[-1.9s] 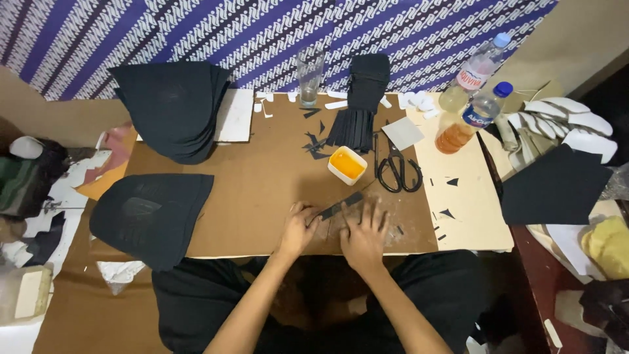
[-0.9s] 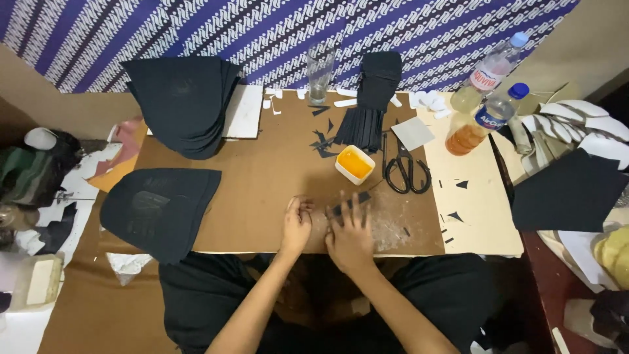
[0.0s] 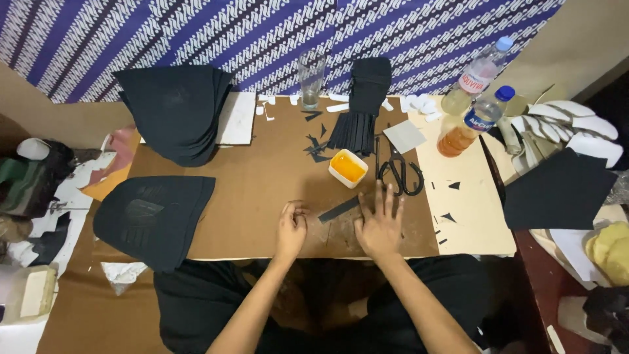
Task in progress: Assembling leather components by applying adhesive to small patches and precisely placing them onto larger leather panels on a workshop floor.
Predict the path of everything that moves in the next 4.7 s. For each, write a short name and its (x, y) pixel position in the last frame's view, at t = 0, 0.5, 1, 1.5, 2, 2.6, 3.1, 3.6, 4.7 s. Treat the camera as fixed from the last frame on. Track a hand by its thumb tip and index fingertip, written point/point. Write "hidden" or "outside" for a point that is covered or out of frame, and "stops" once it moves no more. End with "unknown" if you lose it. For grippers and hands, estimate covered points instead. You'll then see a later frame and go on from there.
black leather strip: (339, 209) (343, 209) (340, 210) (341, 209) (340, 209) (346, 207) (344, 207) (349, 208) (354, 204)
left hand: (300, 217)/(310, 206) (301, 216)/(310, 206) (300, 216)/(309, 206) (300, 216)/(309, 206) (304, 216)/(309, 211) (304, 216)/(314, 209) (332, 221)/(328, 208) (342, 222)/(331, 221) (350, 200)/(345, 187)
right hand: (360, 218)/(359, 196) (334, 234)/(332, 212) (359, 215)/(356, 195) (331, 233)/(331, 207) (363, 217)/(361, 202) (329, 237)/(325, 220) (383, 242)/(390, 226) (388, 251)/(393, 237) (392, 254)/(403, 235)

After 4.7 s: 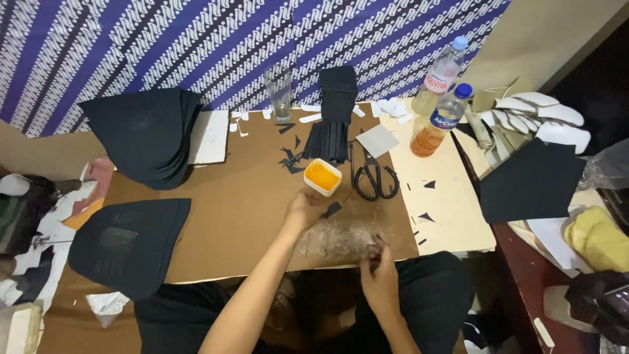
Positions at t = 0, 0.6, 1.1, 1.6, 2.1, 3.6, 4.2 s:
black leather strip: (325, 213) (373, 226) (389, 212) (419, 169) (412, 172) stops
black leather strip: hidden hidden hidden hidden hidden (266, 107) (323, 244)
left hand: (322, 210)/(316, 198) (345, 223)/(343, 207) (346, 216)/(338, 211) (283, 265)/(271, 240) (260, 241)/(257, 229) (255, 120)/(255, 124) (312, 248)/(315, 240)
right hand: (364, 260)/(373, 240) (402, 228)/(399, 225) (420, 213)/(434, 201) (447, 173)/(457, 166) (449, 177)/(458, 152) (318, 199)/(324, 194) (354, 186)/(349, 194)

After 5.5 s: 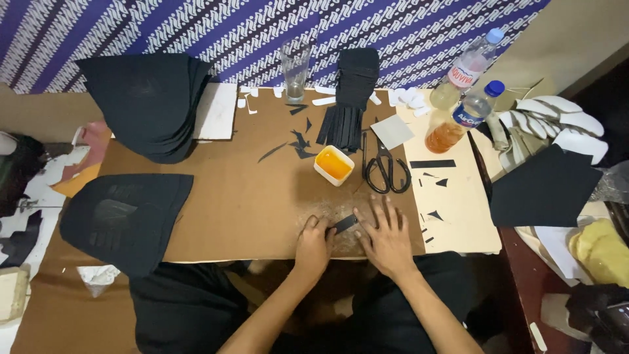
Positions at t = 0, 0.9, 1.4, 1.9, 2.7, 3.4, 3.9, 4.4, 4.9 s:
black leather strip: (345, 224) (333, 230) stops
left hand: (336, 231)/(330, 228) (291, 231)/(292, 226) (290, 231)/(292, 225) (289, 230)/(291, 224) stops
right hand: (357, 232)/(353, 212) (336, 248)/(333, 223) (316, 255)/(324, 229) (316, 263)/(312, 237) (327, 249)/(337, 219) (336, 243)/(332, 225) (348, 241)/(352, 215) (328, 260)/(328, 233) (350, 259)/(351, 234)

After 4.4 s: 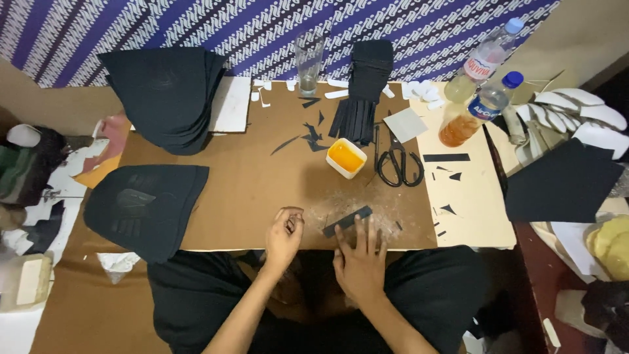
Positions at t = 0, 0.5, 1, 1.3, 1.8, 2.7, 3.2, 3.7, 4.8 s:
black leather strip: (347, 221) (345, 223) (345, 223) (344, 222) (345, 222) (345, 222) (344, 225) (338, 235) (450, 171)
right hand: (338, 252)/(339, 226) (360, 253)/(362, 227) (370, 213)/(382, 201) (371, 206)/(378, 199) (370, 215)/(377, 196) (366, 223)/(373, 203) (366, 214)/(371, 213) (348, 241)/(355, 231) (479, 167)/(487, 159)

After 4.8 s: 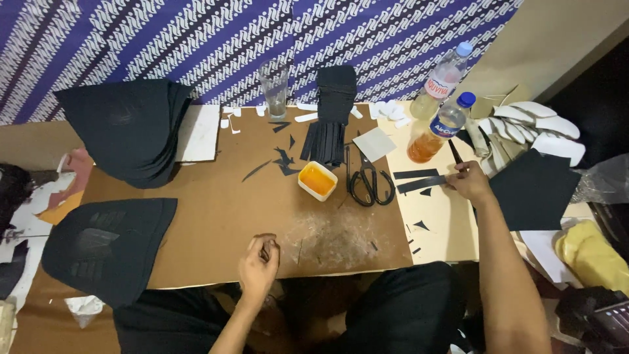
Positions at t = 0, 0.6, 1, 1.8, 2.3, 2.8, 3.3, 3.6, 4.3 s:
black leather strip: hidden hidden hidden hidden (284, 155) (316, 227) (311, 230) (316, 227) (317, 226)
left hand: (272, 245)/(274, 240) (271, 245)/(274, 240) (272, 246)/(274, 240) (267, 247)/(266, 237) (241, 238)/(236, 224) (300, 244)/(301, 227) (301, 241)/(296, 235) stops
right hand: (449, 178)/(457, 169) (451, 189)/(452, 172) (455, 175)/(465, 148) (303, 159)/(300, 143) (293, 155)/(287, 140) (337, 224)/(343, 199) (310, 201)/(324, 187) (309, 186)/(320, 180) (348, 214)/(341, 204)

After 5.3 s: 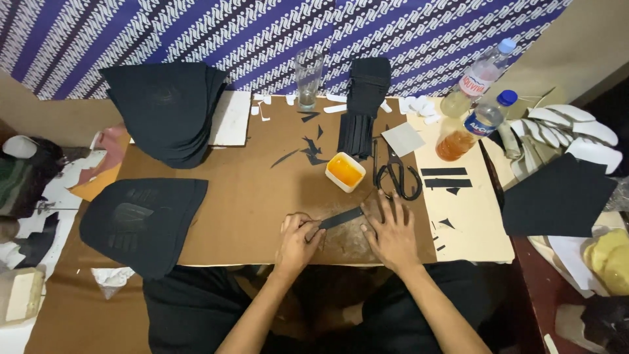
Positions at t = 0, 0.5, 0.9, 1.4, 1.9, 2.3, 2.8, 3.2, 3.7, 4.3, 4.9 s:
left hand: (324, 232)/(320, 225) (316, 228)/(317, 227) (310, 226)/(314, 223) (306, 224)/(310, 219) (306, 224)/(309, 218) (306, 226)/(309, 220) (306, 226)/(309, 219) (307, 225)/(311, 220) (304, 226)/(308, 217) (314, 231)/(319, 224) (314, 221)/(311, 222)
right hand: (362, 227)/(361, 208) (357, 232)/(354, 208) (334, 242)/(331, 221) (325, 250)/(326, 224) (336, 250)/(333, 224) (326, 243)/(328, 217) (338, 247)/(337, 222) (334, 249)/(339, 227) (328, 254)/(326, 226) (368, 231)/(365, 212) (380, 243)/(386, 226)

